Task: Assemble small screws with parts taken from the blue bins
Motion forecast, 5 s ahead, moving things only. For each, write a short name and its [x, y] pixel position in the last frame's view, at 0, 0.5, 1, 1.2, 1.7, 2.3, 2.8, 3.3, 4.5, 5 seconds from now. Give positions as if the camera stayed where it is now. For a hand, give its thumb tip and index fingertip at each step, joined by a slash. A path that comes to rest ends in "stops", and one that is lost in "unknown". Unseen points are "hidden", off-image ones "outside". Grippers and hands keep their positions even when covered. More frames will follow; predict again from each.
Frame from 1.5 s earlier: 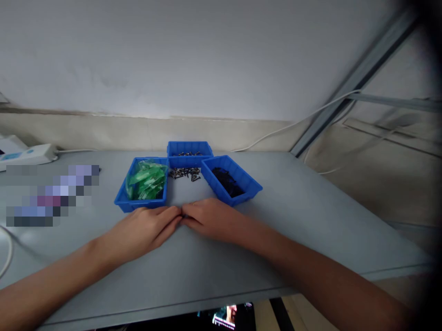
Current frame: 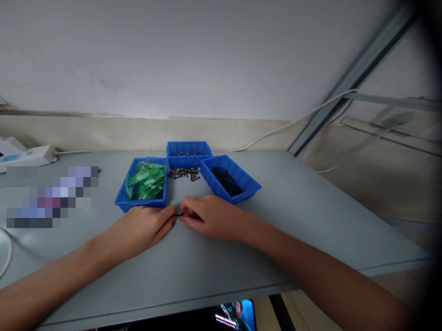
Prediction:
left hand: [174, 219]/[170, 221] [173, 221]/[168, 222] [173, 218]/[169, 222] [174, 218]/[168, 223] [175, 219]/[168, 224] [175, 219]/[168, 222] [177, 219]/[169, 223] [174, 217]/[168, 221] [171, 221]/[174, 219] [172, 229]/[170, 236]
right hand: [185, 219]/[186, 217] [188, 219]/[187, 216] [187, 217]/[189, 216] [187, 218]/[189, 217] [186, 214]/[189, 215] [186, 212]/[189, 214] [185, 214]/[189, 215] [185, 214]/[188, 211] [183, 215]/[179, 208] [189, 242]/[197, 234]

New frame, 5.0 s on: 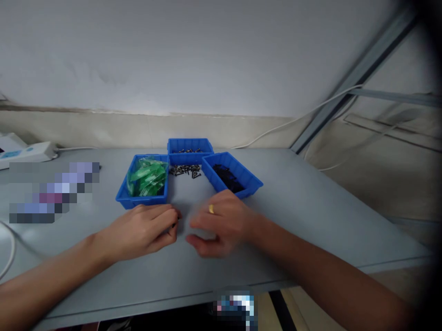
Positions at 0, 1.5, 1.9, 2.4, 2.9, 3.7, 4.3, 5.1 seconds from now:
left hand: [174, 226]/[171, 232] [178, 221]/[174, 224] [176, 219]/[171, 223] [176, 219]/[172, 222] [178, 219]/[174, 223] [173, 219]/[169, 221] stops
right hand: [191, 239]/[198, 231] [206, 207]/[182, 208] [189, 214]/[189, 213] [185, 215]/[190, 218] stops

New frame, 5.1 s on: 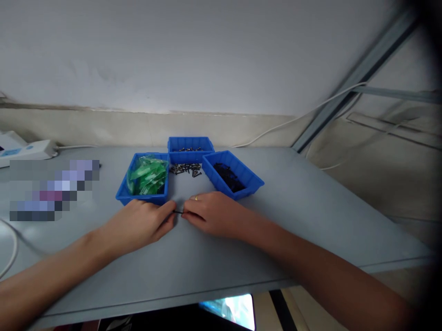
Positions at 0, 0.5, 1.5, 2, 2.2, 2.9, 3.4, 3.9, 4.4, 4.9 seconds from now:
left hand: [174, 217]/[168, 217] [176, 219]/[170, 220] [177, 220]/[173, 221] [177, 221]/[170, 224] [175, 219]/[170, 222] [179, 221]/[180, 218] [174, 219]/[171, 221] [176, 217]/[172, 218] [177, 215]/[177, 214] [176, 216]/[172, 218]

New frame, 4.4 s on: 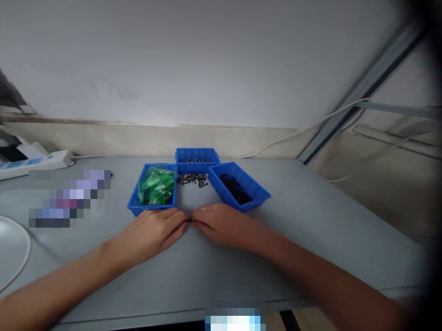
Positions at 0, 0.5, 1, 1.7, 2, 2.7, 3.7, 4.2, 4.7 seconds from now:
black L-shaped hex key: [191, 220] [192, 220] [189, 220] hidden hidden hidden [206, 185] stops
left hand: [185, 226]/[185, 225] [184, 227]/[180, 229] [182, 225]/[179, 226] [183, 235]/[176, 240] [183, 242]/[174, 247] [183, 243]/[174, 246] [186, 225]/[183, 230] stops
right hand: [194, 222]/[196, 228] [198, 222]/[201, 227] [203, 222]/[195, 228] [203, 194]/[200, 195] [193, 190]/[189, 187] [196, 185]/[192, 185] [189, 218]/[191, 218] [192, 220]/[193, 225] [192, 218]/[194, 227]

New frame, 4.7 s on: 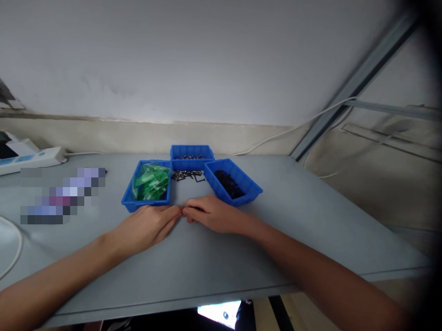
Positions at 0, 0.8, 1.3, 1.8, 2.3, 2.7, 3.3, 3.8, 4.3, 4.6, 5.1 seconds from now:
left hand: [177, 219]/[175, 225] [177, 218]/[174, 224] [178, 220]/[175, 223] [180, 222]/[178, 220] [179, 221]/[179, 217] [181, 221]/[181, 216] [181, 220]/[180, 217] [180, 218]/[179, 217] [180, 220]/[179, 215] [180, 221]/[181, 218] [179, 220]/[177, 218]

